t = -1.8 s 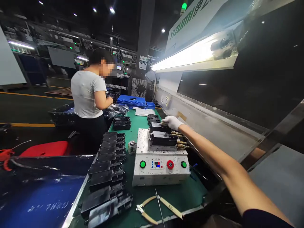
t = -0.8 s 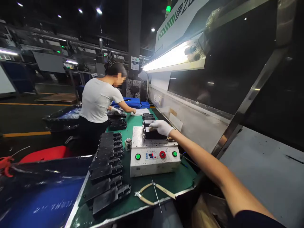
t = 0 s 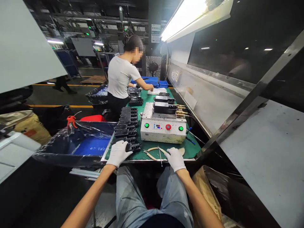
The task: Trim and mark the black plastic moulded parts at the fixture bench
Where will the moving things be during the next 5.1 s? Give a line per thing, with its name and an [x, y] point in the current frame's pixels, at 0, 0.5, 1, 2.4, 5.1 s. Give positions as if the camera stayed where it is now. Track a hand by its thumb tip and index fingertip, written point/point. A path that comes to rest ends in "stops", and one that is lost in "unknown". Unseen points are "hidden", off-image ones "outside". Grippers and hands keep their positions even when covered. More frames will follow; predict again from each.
black plastic moulded part: [130, 148] [130, 147] [122, 156] [126, 159] [144, 175]
trimming knife with beige handle: [165, 153] [171, 150] [143, 172] [153, 171] [156, 161]
left hand: [132, 151]/[129, 144] [133, 149]/[128, 149] [108, 156]/[116, 147] [112, 157]/[118, 149] [138, 167]/[140, 161]
right hand: [169, 154]/[169, 155] [169, 154]/[167, 152] [144, 175]/[139, 173] [154, 171]/[149, 177] [155, 161]/[148, 167]

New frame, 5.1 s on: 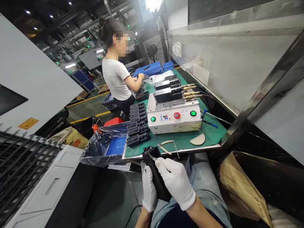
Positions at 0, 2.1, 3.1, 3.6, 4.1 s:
black plastic moulded part: [156, 172] [152, 176] [153, 163] [155, 162] [158, 168]
trimming knife with beige handle: [158, 162] [154, 163] [157, 183] [160, 179] [159, 171]
left hand: [146, 167]/[151, 158] [141, 161]/[148, 157] [147, 149]/[157, 156] [149, 149]/[157, 158] [150, 153]/[158, 154]
right hand: [159, 160]/[154, 166] [152, 160]/[162, 171] [155, 182]/[165, 189] [160, 173]/[166, 185] [160, 169]/[168, 177]

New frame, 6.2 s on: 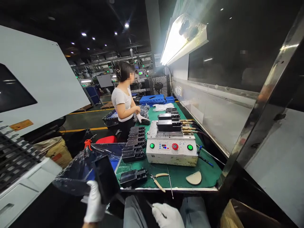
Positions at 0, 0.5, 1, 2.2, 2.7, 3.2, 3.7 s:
black plastic moulded part: [107, 180] [129, 173] [127, 177] hidden outside [144, 219] [145, 217]
trimming knife with beige handle: [154, 208] [150, 209] [149, 208] [162, 207] [171, 178] [149, 197] [150, 199]
left hand: [95, 176]/[109, 168] [115, 175]/[123, 166] [114, 177]/[118, 168] unknown
right hand: [152, 204]/[149, 207] [152, 209]/[149, 206] [151, 206]/[146, 209] [161, 204]/[169, 213] [171, 176]/[176, 186] [148, 196]/[146, 213] [149, 195]/[144, 209]

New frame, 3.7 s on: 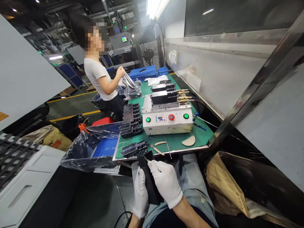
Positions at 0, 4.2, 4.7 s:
black plastic moulded part: [149, 176] hidden [158, 181]
trimming knife with beige handle: [152, 163] [169, 142] [169, 142]
blue marker pen: [195, 117] [200, 123] [185, 142]
right hand: [150, 161]/[148, 171] [191, 117]/[188, 125] [171, 136]/[173, 147]

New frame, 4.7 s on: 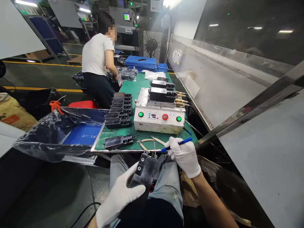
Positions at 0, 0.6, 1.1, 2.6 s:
black plastic moulded part: [143, 181] [144, 180] [143, 179] [132, 154]
blue marker pen: [177, 145] [167, 147] [161, 156] [155, 191]
left hand: [145, 184]/[145, 162] [145, 186]/[147, 162] [145, 184]/[147, 160] [132, 146]/[130, 140]
right hand: [166, 137]/[165, 148] [157, 139]/[154, 149] [150, 150]/[149, 159] [148, 181]/[143, 182]

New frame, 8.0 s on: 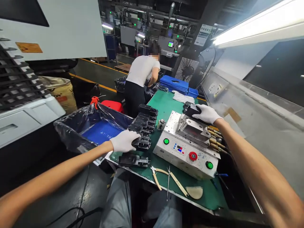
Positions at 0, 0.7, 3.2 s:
black plastic moulded part: [133, 161] [134, 157] [135, 172]
black plastic moulded part: [138, 143] [135, 149] [135, 149]
pair of black plastic moulded parts: [192, 111] [154, 117] outside
left hand: [136, 150]/[140, 140] [129, 163]/[136, 142] outside
right hand: [192, 115]/[194, 106] [154, 125]/[155, 109] unknown

